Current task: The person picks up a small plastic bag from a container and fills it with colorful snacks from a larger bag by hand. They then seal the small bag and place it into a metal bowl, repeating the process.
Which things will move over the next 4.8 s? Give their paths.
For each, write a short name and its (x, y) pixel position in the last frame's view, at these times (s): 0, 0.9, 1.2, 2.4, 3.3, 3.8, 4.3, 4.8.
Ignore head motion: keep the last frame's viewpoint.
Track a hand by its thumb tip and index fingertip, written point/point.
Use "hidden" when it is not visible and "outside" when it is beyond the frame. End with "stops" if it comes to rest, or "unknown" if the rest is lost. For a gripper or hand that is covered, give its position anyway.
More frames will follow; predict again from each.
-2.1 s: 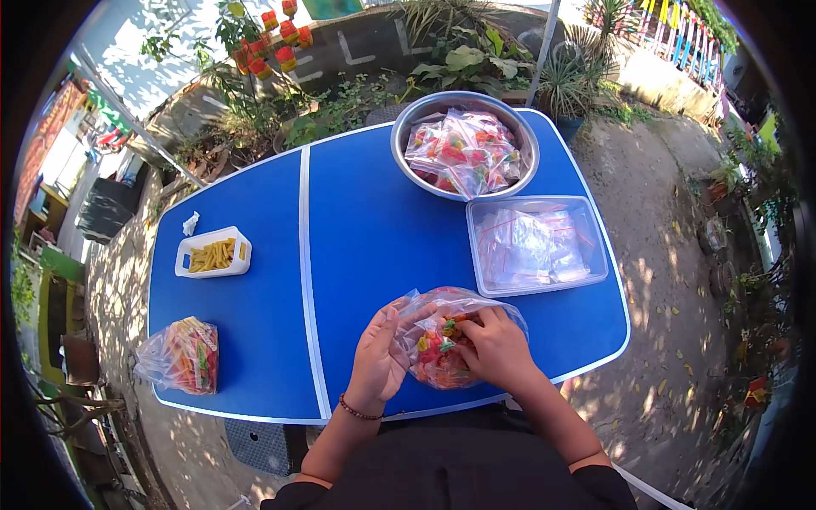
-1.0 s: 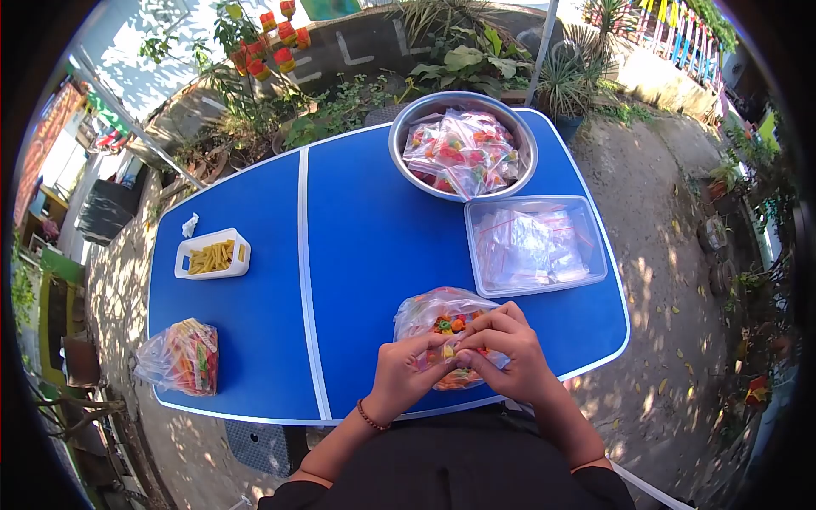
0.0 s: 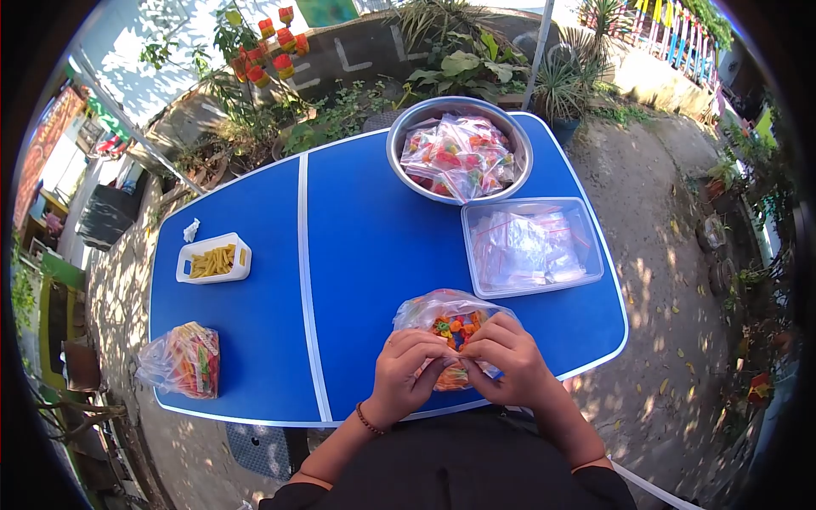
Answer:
small clear zip bag: (453, 368) (456, 370) (459, 369) (488, 163) (498, 167) stops
left hand: (452, 359)/(449, 354) (460, 362)/(454, 358) (465, 363)/(461, 353) (423, 275)/(422, 263) (511, 304)/(520, 283) stops
right hand: (464, 363)/(467, 356) (472, 363)/(474, 355) (474, 361)/(472, 347) (488, 160)/(489, 140) (557, 268)/(557, 261) (537, 260)/(548, 216) (549, 259)/(546, 242) (551, 260)/(544, 249)

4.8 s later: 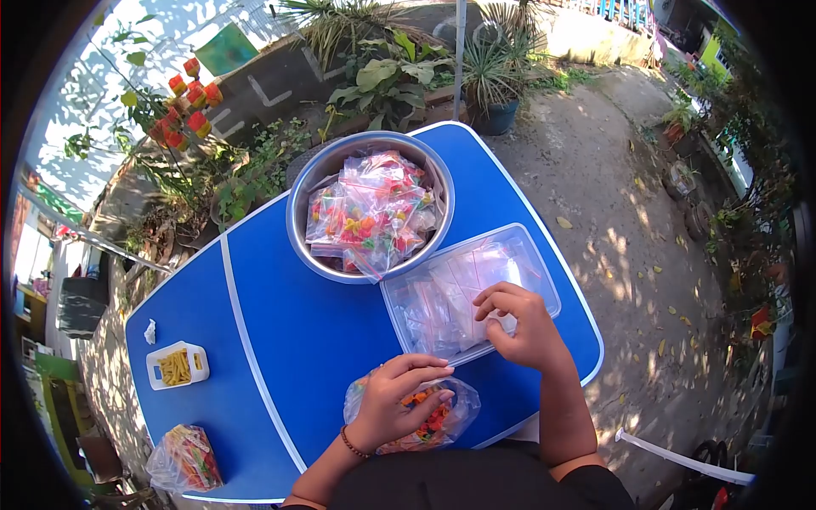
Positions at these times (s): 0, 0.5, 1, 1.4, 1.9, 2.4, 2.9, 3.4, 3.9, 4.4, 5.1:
small clear zip bag: hidden (479, 277) (467, 288) (477, 270) (437, 352) (359, 413) (364, 420) (367, 423) (378, 425) (386, 440) (389, 445)
left hand: (448, 395)/(451, 372) (448, 396)/(450, 373) (447, 395)/(451, 373) (442, 398)/(446, 376) (395, 397)/(370, 361) (360, 428)/(357, 409) (368, 420)/(365, 401) (354, 413)/(364, 399) (379, 416)/(380, 407) (397, 437)/(394, 424) (403, 445)/(401, 430)
right hand: (490, 324)/(480, 315) (491, 303)/(497, 282) (488, 303)/(488, 290) (504, 292)/(503, 281) (466, 334)/(465, 320) (364, 418)/(359, 402) (430, 343)/(428, 314) (407, 418)/(392, 409) (417, 423)/(399, 414) (409, 421)/(413, 409) (403, 449)/(403, 446)

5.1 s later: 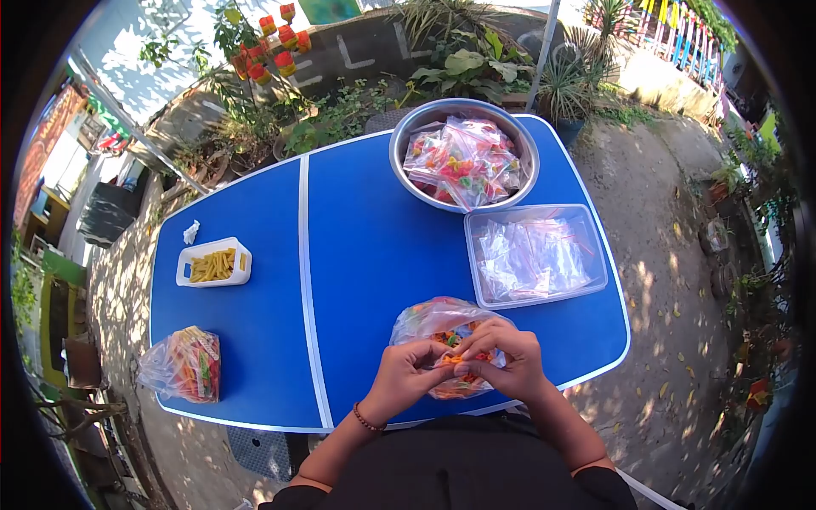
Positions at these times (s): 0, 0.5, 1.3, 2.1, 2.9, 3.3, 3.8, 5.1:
small clear zip bag: (442, 367) (429, 347) (449, 368) (431, 343) (432, 350) (444, 355) (451, 361) (421, 348)
left hand: (458, 368)/(457, 355) (427, 333)/(438, 327) (461, 367)/(461, 354) (429, 334)/(437, 330) (439, 343)/(435, 333) (448, 354)/(446, 342) (463, 364)/(461, 347) (419, 321)/(434, 313)
right hand: (461, 368)/(466, 361) (470, 344)/(466, 337) (474, 356)/(467, 350) (454, 351)/(451, 338) (468, 348)/(467, 339) (477, 343)/(471, 332) (475, 348)/(471, 336) (469, 355)/(469, 346)

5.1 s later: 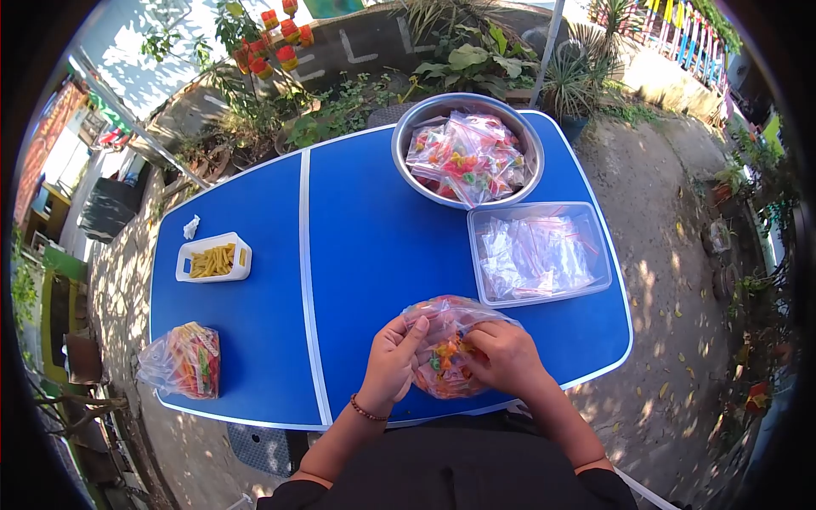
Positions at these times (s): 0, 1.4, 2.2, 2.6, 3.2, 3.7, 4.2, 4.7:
small clear zip bag: (422, 347) (454, 356) (443, 354) (449, 361) (434, 341) (434, 342) (446, 360) (451, 363)
left hand: (421, 319)/(436, 311) (455, 355)/(458, 343) (448, 350)/(447, 336) (458, 358)/(461, 348) (429, 330)/(438, 325) (430, 332)/(438, 327) (456, 361)/(452, 341) (458, 366)/(457, 343)
right hand: (471, 354)/(471, 345) (482, 347)/(476, 339) (498, 330)/(492, 314) (491, 342)/(482, 335) (467, 350)/(461, 342) (461, 356)/(460, 347) (469, 353)/(471, 337) (468, 357)/(464, 347)

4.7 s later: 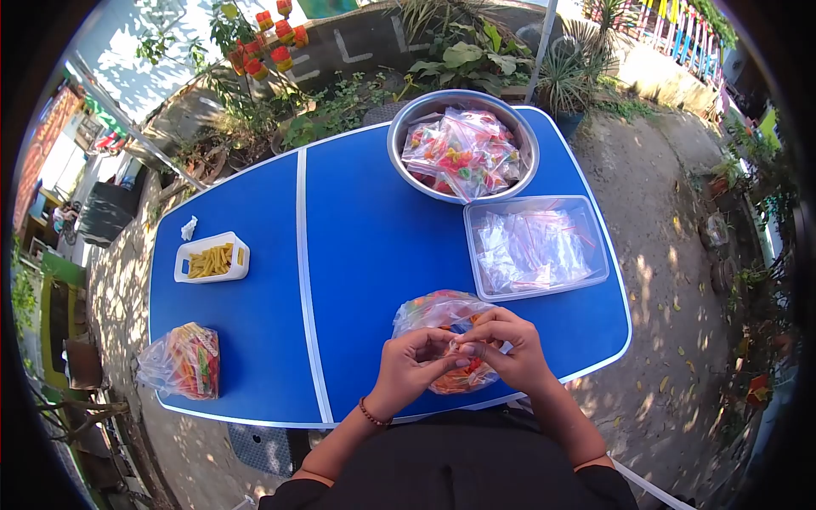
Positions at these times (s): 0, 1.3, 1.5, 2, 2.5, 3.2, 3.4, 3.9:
small clear zip bag: (450, 357) (454, 358) (454, 363) (455, 369) (450, 373) (472, 248) (496, 172) (505, 158)
left hand: (457, 360)/(456, 336) (436, 343)/(437, 337) (450, 356)/(447, 347) (456, 359)/(451, 354) (455, 362)/(444, 356) (410, 310)/(407, 277) (408, 296)/(409, 272) (456, 305)/(448, 284)
right hand: (467, 350)/(463, 340) (475, 352)/(479, 343) (468, 363)/(472, 356) (467, 363)/(470, 359) (461, 364)/(460, 355) (490, 228)/(490, 225) (500, 165)/(503, 153) (520, 253)/(518, 245)

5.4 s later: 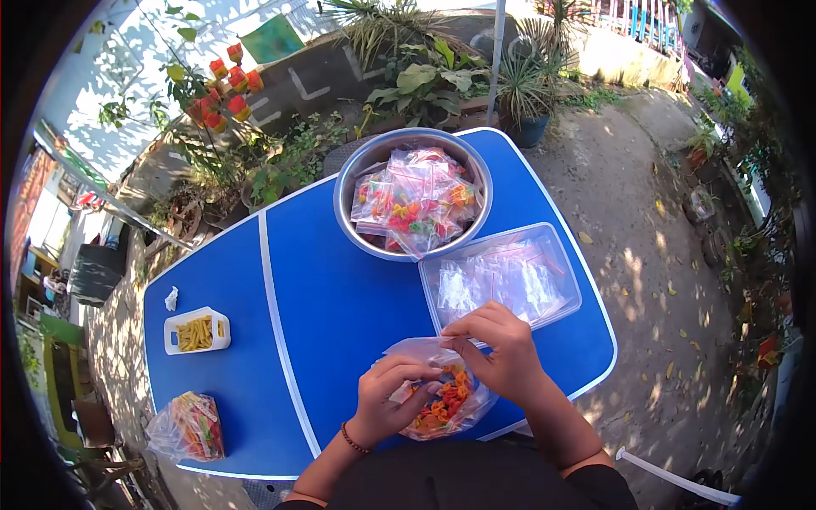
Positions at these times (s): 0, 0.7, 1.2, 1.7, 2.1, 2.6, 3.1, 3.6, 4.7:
small clear zip bag: (427, 353) (387, 399) (389, 397) (407, 403) (407, 393) (414, 414) stops
left hand: (441, 387)/(434, 374) (375, 389)/(385, 375) (388, 389)/(394, 374) (413, 397)/(420, 385) (411, 383)/(414, 370) (422, 410)/(420, 392) (409, 396)/(414, 385) (422, 415)/(418, 399) (423, 412)/(420, 391)
right hand: (451, 342)/(452, 333) (431, 410)/(424, 399) (424, 418)/(422, 400) (462, 405)/(451, 388) (457, 386)/(454, 383) (436, 404)/(434, 397) stops

